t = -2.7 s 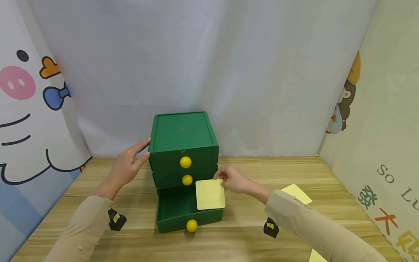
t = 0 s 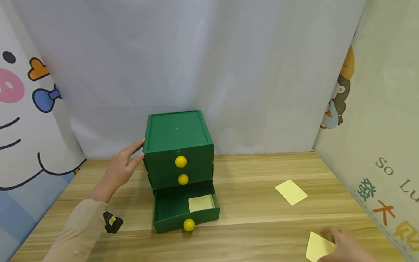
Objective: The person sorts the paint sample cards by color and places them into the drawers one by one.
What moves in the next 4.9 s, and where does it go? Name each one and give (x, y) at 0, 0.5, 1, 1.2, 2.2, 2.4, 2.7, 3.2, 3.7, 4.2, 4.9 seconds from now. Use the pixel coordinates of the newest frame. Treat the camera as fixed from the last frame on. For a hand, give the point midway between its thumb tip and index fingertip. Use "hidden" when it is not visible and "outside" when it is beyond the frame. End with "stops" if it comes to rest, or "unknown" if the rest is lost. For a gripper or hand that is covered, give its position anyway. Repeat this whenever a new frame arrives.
yellow paint sample card: (319, 248) (309, 239) (297, 230) (293, 227) (212, 190) (203, 192) (192, 197) (184, 201) (180, 207) stops

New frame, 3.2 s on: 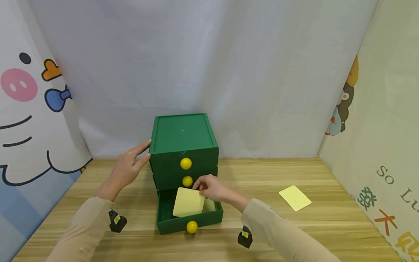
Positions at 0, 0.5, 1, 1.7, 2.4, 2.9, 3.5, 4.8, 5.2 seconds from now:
yellow paint sample card: (189, 202) (184, 208) stops
yellow paint sample card: (295, 198) (295, 198) (295, 198) (295, 198) (294, 197) (291, 201) (275, 191) (204, 196) (196, 196)
right hand: (197, 188) (190, 196) (192, 193) (261, 170) (288, 197) (289, 194) (274, 178) (206, 179) (197, 180)

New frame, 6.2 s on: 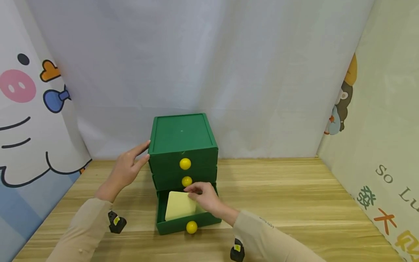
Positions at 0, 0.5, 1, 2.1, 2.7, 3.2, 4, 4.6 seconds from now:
green drawer with yellow knob: (190, 213) (190, 213) (190, 213) (190, 213) (190, 213) (190, 213) (188, 202) (187, 194)
right hand: (185, 189) (184, 191) (180, 198) (196, 196) (195, 221) (193, 222) (190, 206) (188, 194)

